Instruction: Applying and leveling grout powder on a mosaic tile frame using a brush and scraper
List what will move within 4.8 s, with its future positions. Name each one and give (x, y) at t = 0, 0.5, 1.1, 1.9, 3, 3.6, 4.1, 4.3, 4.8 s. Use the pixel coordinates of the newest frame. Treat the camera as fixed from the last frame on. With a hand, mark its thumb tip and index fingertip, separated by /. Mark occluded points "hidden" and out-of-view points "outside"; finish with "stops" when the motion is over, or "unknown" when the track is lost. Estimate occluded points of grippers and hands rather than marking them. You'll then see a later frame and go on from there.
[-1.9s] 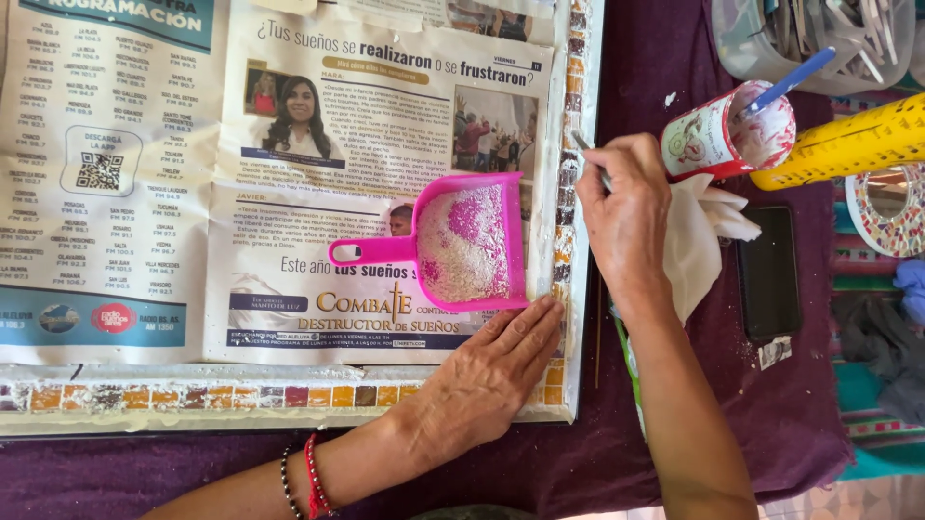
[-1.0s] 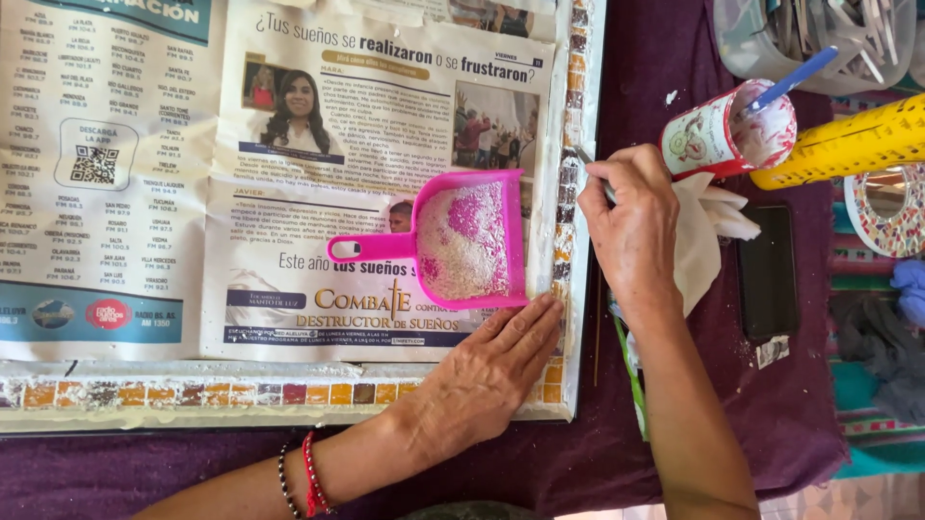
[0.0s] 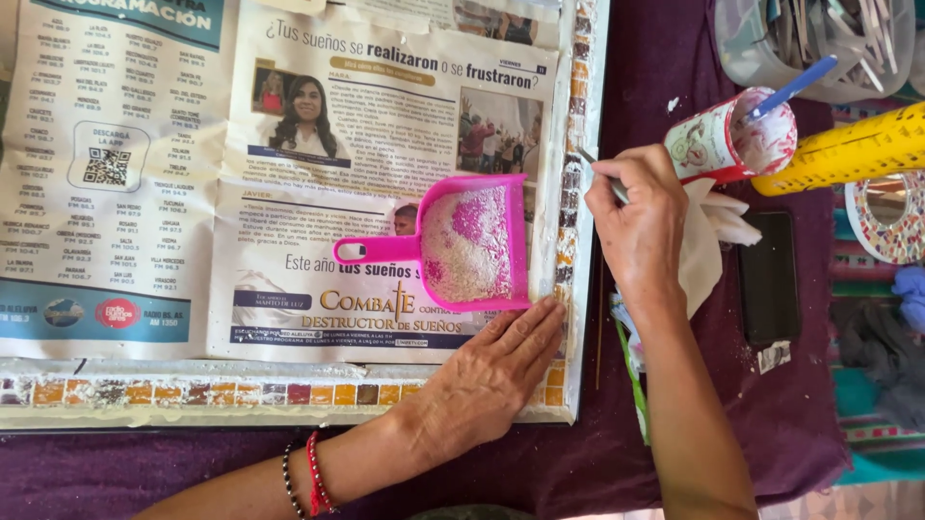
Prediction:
thin metal scraper: (607, 179) (597, 168) (597, 175) (601, 171) (597, 150) (600, 160) stops
right hand: (604, 177)/(594, 168) (593, 165)/(584, 153) (597, 176)/(585, 165) (593, 170)/(590, 163) (600, 154)/(591, 144) stops

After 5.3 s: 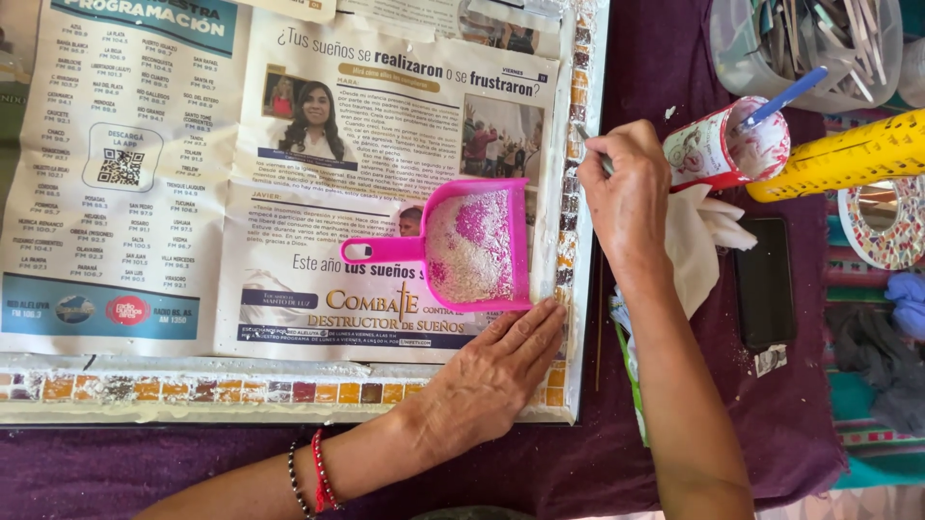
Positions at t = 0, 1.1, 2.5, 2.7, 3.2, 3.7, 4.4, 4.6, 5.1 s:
small pink dustpan: (473, 246) (473, 246) (473, 246) (473, 246) (491, 231) (512, 220) (539, 232) (547, 223) (509, 238)
thin metal scraper: (597, 153) (595, 173) (625, 291) (606, 306) stops
small pink brush with white bristles: hidden hidden hidden (701, 373) (676, 366) (721, 383) (718, 305) (708, 312) (659, 284)
left hand: (528, 376)/(566, 332) (530, 377)/(569, 329) (463, 309)/(527, 279) (479, 325)/(481, 219) (467, 308)/(480, 200) (484, 287)/(500, 175) (469, 270)/(478, 187) (476, 265)/(484, 186) (425, 250)/(470, 232)
right hand: (596, 151)/(587, 144) (593, 167)/(583, 158) (626, 307)/(636, 282) (680, 331)/(679, 313) (650, 372)/(693, 349) (702, 383)/(719, 379) (708, 298)/(750, 285) (695, 298)/(735, 283) (645, 270)/(723, 237)

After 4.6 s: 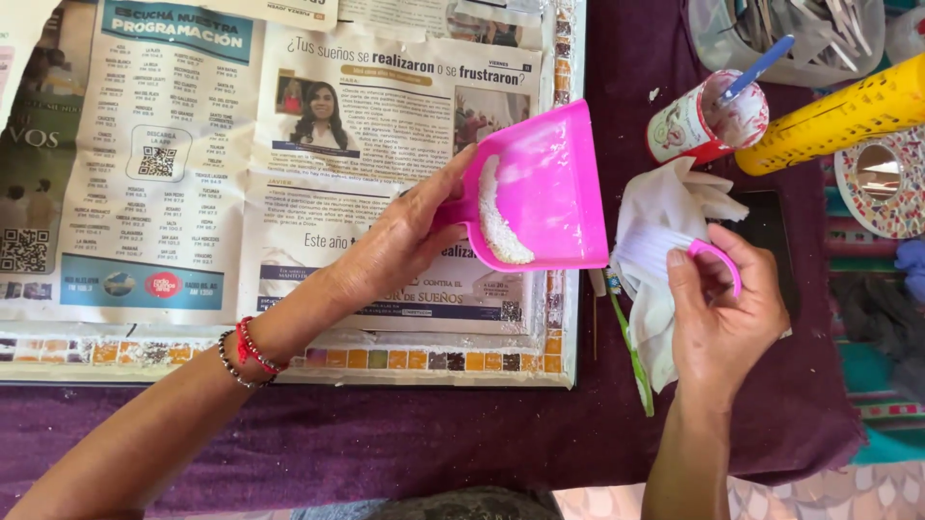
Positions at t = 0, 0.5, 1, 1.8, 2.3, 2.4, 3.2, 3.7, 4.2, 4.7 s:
small pink dustpan: (535, 191) (503, 209) (503, 219) (503, 220) (492, 219) (492, 218) (499, 170) stops
small pink brush with white bristles: (685, 257) (633, 231) (593, 208) (577, 199) (588, 199) (573, 203) (599, 134) (594, 122) (566, 130) (562, 142)
left hand: (469, 230)/(469, 151) (422, 218)/(462, 199) (428, 217)/(445, 227) (430, 219)/(441, 226) (416, 222)/(433, 224) (417, 219)/(431, 224) (422, 173)/(445, 175) stops
right hand: (676, 249)/(713, 232) (627, 226)/(695, 186) (590, 202)/(597, 180) (565, 203)/(582, 180) (579, 194)/(602, 171) (560, 203)/(574, 183) (594, 134)/(605, 101) (596, 122)/(612, 92) (568, 132)/(571, 100) (561, 146)/(564, 120)

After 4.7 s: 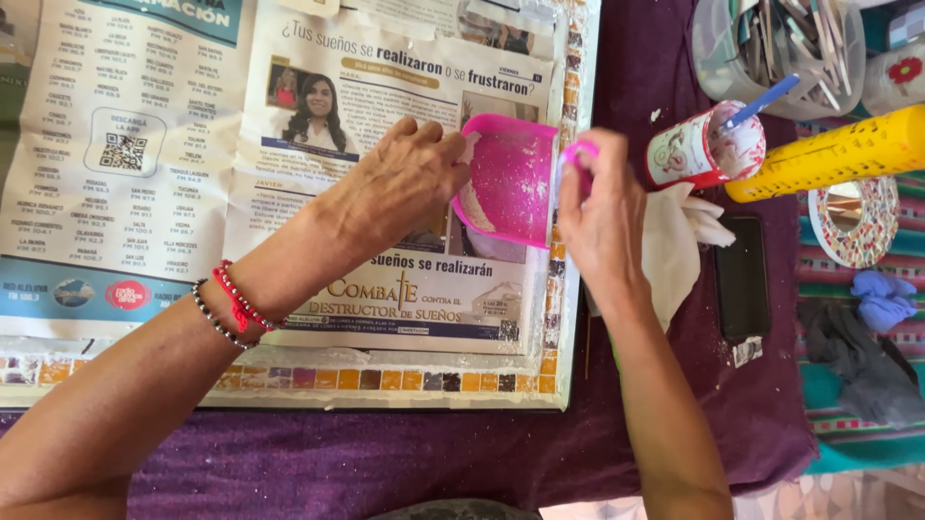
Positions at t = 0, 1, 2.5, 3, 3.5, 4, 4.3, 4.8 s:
small pink dustpan: (504, 181) (497, 281) (491, 321) (496, 332) (492, 297) (501, 293) (496, 304) (498, 312)
small pink brush with white bristles: (574, 160) (588, 267) (567, 364) (558, 377) (618, 354) (568, 409) (554, 393) (535, 375)
left hand: (429, 173)/(445, 185) (437, 281)/(441, 283) (418, 327)/(432, 329) (431, 317)/(434, 322) (433, 263)/(483, 254) (481, 233)/(524, 246) (493, 237)/(522, 254) (496, 255)/(529, 267)
right hand: (572, 164)/(579, 138) (586, 265)/(590, 245) (557, 364)/(564, 349) (554, 376)/(555, 360) (615, 361)/(651, 336) (559, 416)/(566, 398) (557, 404)/(559, 376) (540, 377)/(538, 363)

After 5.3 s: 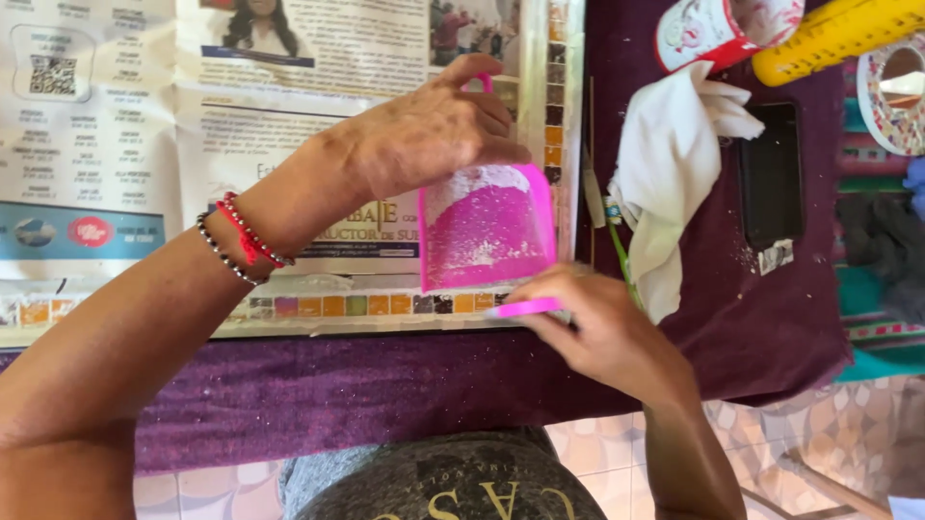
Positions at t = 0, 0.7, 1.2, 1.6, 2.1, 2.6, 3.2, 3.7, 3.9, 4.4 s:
small pink dustpan: (486, 222) (483, 220) (581, 98) outside outside outside outside (625, 5) (534, 23) (468, 17)
small pink brush with white bristles: (525, 308) (555, 248) (775, 208) (749, 159) (742, 171) (745, 174) (750, 175) (748, 161) (743, 102) outside
left hand: (488, 168)/(523, 173) (485, 194)/(523, 175) (524, 26)/(551, 12) outside outside (550, 1)/(584, 3) outside unknown
right hand: (518, 326)/(513, 305) (551, 260)/(559, 244) (766, 213)/(823, 214) (734, 163)/(762, 152) (726, 180)/(751, 173) (729, 185)/(753, 178) (736, 181)/(760, 176) (742, 166)/(764, 175) (707, 111)/(780, 79) outside

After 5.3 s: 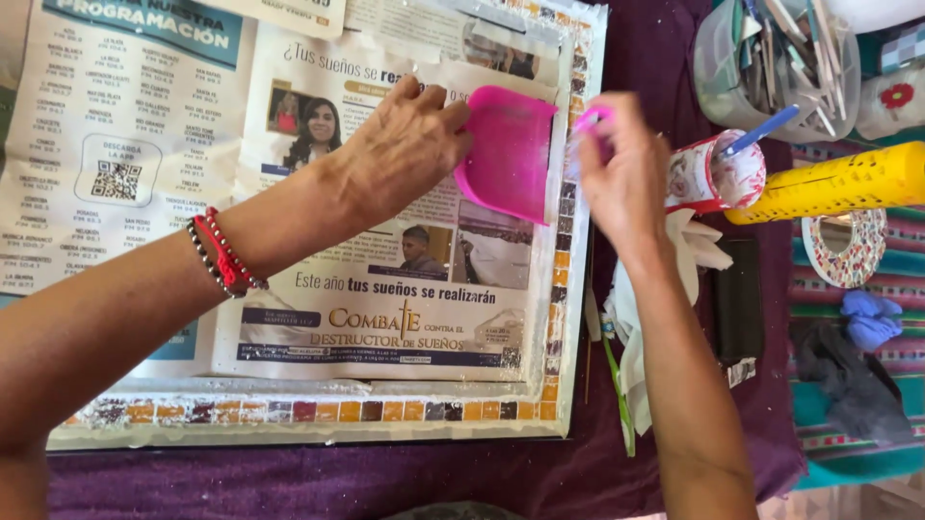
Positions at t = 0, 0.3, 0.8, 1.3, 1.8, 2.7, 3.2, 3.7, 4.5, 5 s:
small pink dustpan: (506, 153) (504, 152) (505, 156) (500, 225) (493, 306) (493, 345) (490, 343) (474, 303) (515, 82) (552, 60)
small pink brush with white bristles: (585, 130) (576, 135) (570, 170) (570, 237) (584, 315) (561, 410) (572, 404) (601, 394) (658, 28) outside
left hand: (424, 154)/(445, 156) (432, 155)/(445, 155) (429, 161)/(452, 158) (428, 240)/(440, 234) (432, 305)/(435, 311) (420, 347)/(430, 353) (397, 344)/(430, 349) (431, 272)/(448, 274) (422, 91)/(445, 97) (468, 81)/(488, 76)
right hand: (588, 126)/(590, 110) (576, 131)/(577, 118) (570, 172)/(568, 156) (567, 232)/(565, 216) (575, 313)/(574, 296) (561, 407)/(560, 387) (571, 408)/(577, 385) (594, 401)/(620, 376) (664, 30)/(665, 18) outside

